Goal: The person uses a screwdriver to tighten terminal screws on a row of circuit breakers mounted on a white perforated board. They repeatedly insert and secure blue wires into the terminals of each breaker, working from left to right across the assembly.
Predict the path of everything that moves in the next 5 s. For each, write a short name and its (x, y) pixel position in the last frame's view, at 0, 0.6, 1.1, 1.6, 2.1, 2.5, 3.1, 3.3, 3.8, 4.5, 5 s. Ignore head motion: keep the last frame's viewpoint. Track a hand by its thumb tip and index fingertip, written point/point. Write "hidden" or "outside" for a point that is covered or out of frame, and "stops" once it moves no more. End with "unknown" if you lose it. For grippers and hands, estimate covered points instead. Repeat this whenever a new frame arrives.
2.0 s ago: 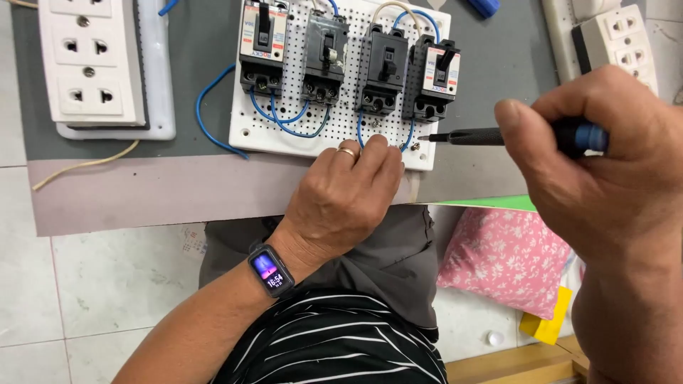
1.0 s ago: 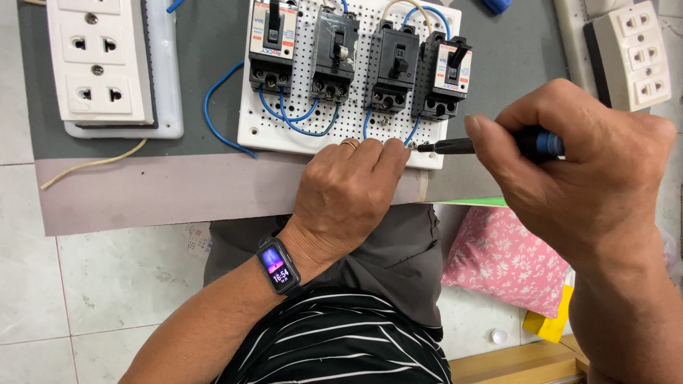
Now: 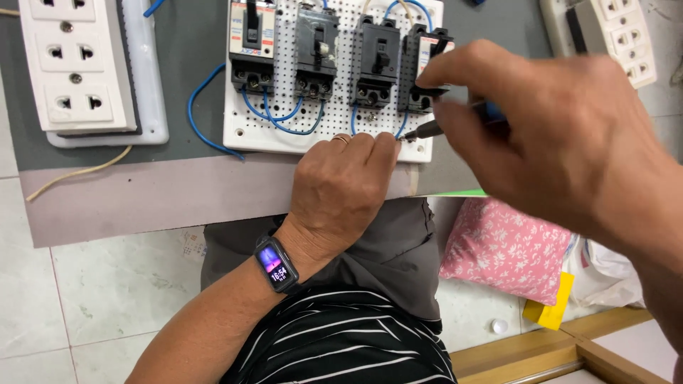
black precision screwdriver with blue cap: (457, 121) (443, 120) (453, 119) (451, 120) (440, 121) (440, 122) (445, 121) (447, 120) (463, 121) (507, 137) (577, 121)
short U-shaped blue wire: (399, 132) (398, 133) (396, 134) (395, 133) (392, 131) (391, 132) (394, 132) (392, 131) (354, 123) (355, 115) hidden
left hand: (379, 135)/(376, 167) (378, 137)/(376, 162) (374, 136)/(374, 164) (380, 137)/(374, 163) (368, 142)/(374, 157) (371, 139)/(371, 163) (373, 138)/(373, 163) (371, 137)/(370, 163) (388, 139)/(396, 127) (387, 136)/(395, 148) (425, 107)/(409, 127)
right hand: (449, 104)/(435, 82) (450, 117)/(417, 78) (435, 82)/(440, 76) (415, 102)/(443, 77) (413, 133)/(404, 69) (439, 106)/(415, 81) (454, 122)/(407, 82) (429, 98)/(426, 79) (441, 108)/(444, 85) (495, 137)/(488, 95) (596, 102)/(632, 71)

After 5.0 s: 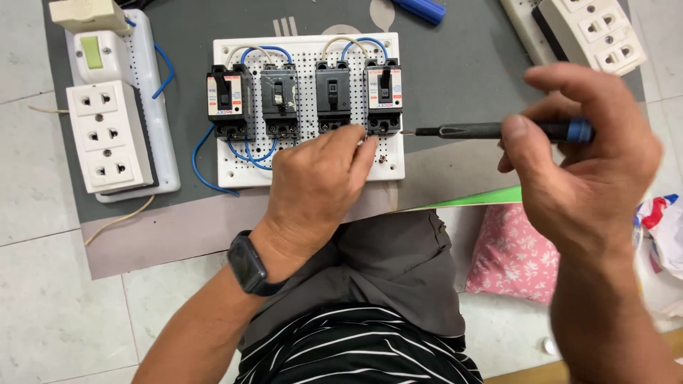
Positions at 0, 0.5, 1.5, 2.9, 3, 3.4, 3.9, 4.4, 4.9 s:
black precision screwdriver with blue cap: (499, 131) (515, 127) (479, 122) (367, 84) (371, 75) (383, 80) (370, 86) (378, 85) (364, 83)
short U-shaped blue wire: hidden hidden (370, 156) (358, 161) (359, 161) (357, 162) stops
left hand: (369, 136)/(355, 155) (352, 121)/(362, 149) (363, 157)/(358, 162) (355, 165)/(343, 178) (353, 165)/(341, 180) (356, 166)/(340, 183) stops
right hand: (515, 111)/(535, 79) (541, 127)/(564, 98) (493, 98)/(504, 74) (377, 68)/(337, 43) (364, 73)/(344, 47) (362, 60)/(357, 58) (341, 89)/(341, 75) (354, 52)/(362, 61) (347, 70)/(322, 48)

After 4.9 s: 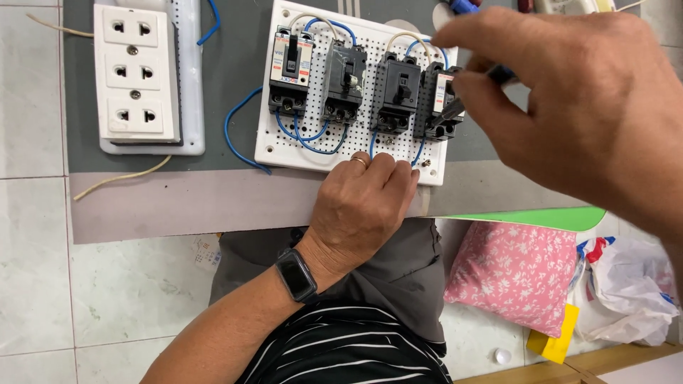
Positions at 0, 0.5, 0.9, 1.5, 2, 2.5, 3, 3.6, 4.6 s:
black precision screwdriver with blue cap: (480, 87) (487, 98) (477, 95) (493, 89) (485, 101) (500, 82) (502, 83) (512, 75) (497, 88)
short U-shaped blue wire: (415, 160) (418, 162) (415, 160) (411, 155) (424, 145) (420, 146) (425, 144) hidden (428, 141)
left hand: (413, 166)/(395, 182) (413, 166)/(396, 179) (407, 161)/(392, 189) (401, 161)/(393, 182) (403, 158)/(411, 182) (408, 151)/(409, 179) (415, 147)/(413, 177) (419, 157)/(422, 169) (408, 151)/(418, 170)
right hand: (465, 71)/(446, 42) (475, 94)/(457, 63) (479, 89)/(444, 52) (463, 79)/(466, 54) (464, 104)/(448, 68) (501, 51)/(494, 49) (473, 77)/(493, 51) (477, 68)/(479, 14) (492, 79)/(474, 33)

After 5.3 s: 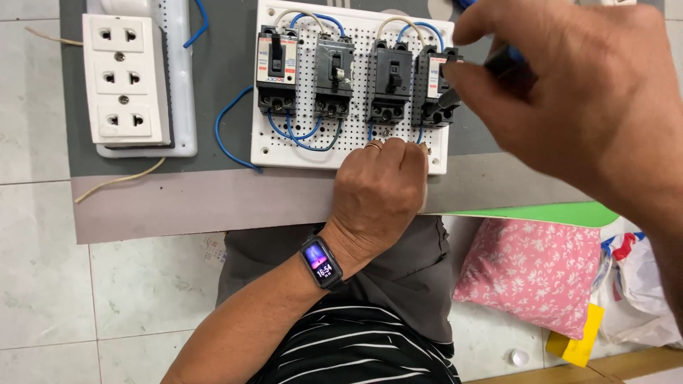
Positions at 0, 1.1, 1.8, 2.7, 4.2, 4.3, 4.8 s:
black precision screwdriver with blue cap: (480, 77) (474, 81) (484, 85) (498, 71) (473, 79) (471, 78) (472, 110)
long blue wire: (217, 128) (217, 128) (217, 128) (217, 128) (420, 189) (420, 190) (411, 188)
short U-shaped blue wire: (418, 139) (416, 140) (415, 143) (393, 166) stops
left hand: (395, 147)/(404, 175) (388, 154)/(403, 180) (403, 157)/(405, 183) (193, 190)/(225, 177) (399, 187)/(387, 215) (397, 187)/(387, 214) (399, 190)/(380, 216)
right hand: (459, 66)/(466, 37) (465, 77)/(499, 59) (465, 83)/(510, 59) (480, 62)/(529, 60) (461, 83)/(490, 67) (458, 79)/(493, 65) (470, 74)/(491, 101)

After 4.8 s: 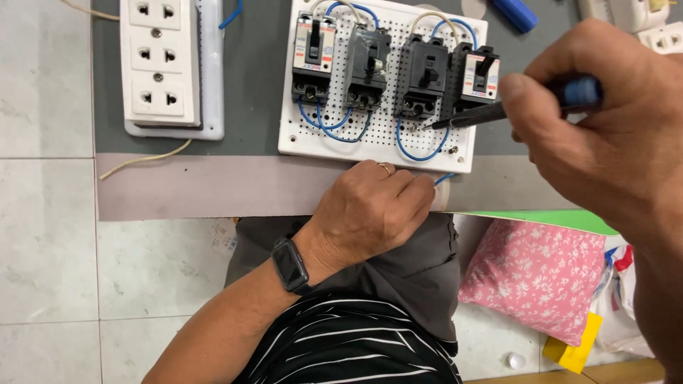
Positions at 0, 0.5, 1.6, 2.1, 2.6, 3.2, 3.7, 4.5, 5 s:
black precision screwdriver with blue cap: (512, 107) (495, 98) (464, 95) (459, 96) (461, 111) (462, 102) (464, 97) (477, 99) (467, 102)
long blue wire: (439, 181) (436, 183) (431, 175) (430, 174) (414, 185) (413, 180) (405, 183) (395, 146) (391, 148)
left hand: (427, 183)/(406, 207) (427, 185)/(408, 205) (420, 186)/(420, 181) (421, 177)/(420, 175) (400, 194)/(412, 191) (409, 177)/(395, 189) (398, 181)/(392, 190) (383, 157)/(390, 159) (359, 173)/(389, 169)
right hand: (514, 70)/(534, 99) (483, 65)/(513, 88) (436, 87)/(449, 68) (457, 88)/(429, 43) (450, 98)/(437, 75) (457, 88)/(439, 54) (445, 84)/(444, 48) (448, 78)/(457, 55) (456, 104)/(441, 55)

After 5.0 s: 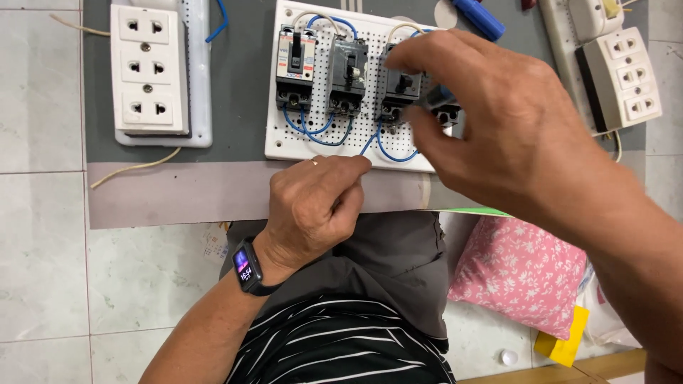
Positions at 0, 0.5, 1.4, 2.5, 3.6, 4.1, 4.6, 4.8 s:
black precision screwdriver with blue cap: (425, 106) (466, 107) (514, 88) (535, 121) (548, 156) (547, 154) (568, 129) (526, 97)
long blue wire: (364, 150) (363, 145) (385, 141) (390, 141) (410, 154) (406, 147) (414, 197) (416, 198)
left hand: (337, 175)/(364, 170) (358, 157)/(353, 147) (370, 150)/(377, 153) (378, 153)/(377, 163) (393, 162)/(391, 195) (387, 155)/(387, 188) (397, 129)/(400, 159) (394, 133)/(398, 162)
right hand: (416, 108)/(399, 65) (467, 91)/(448, 67) (521, 69)/(513, 39) (556, 85)/(560, 70) (590, 136)/(591, 127) (586, 138)/(590, 127) (570, 112)/(622, 89) (535, 80)/(568, 42)

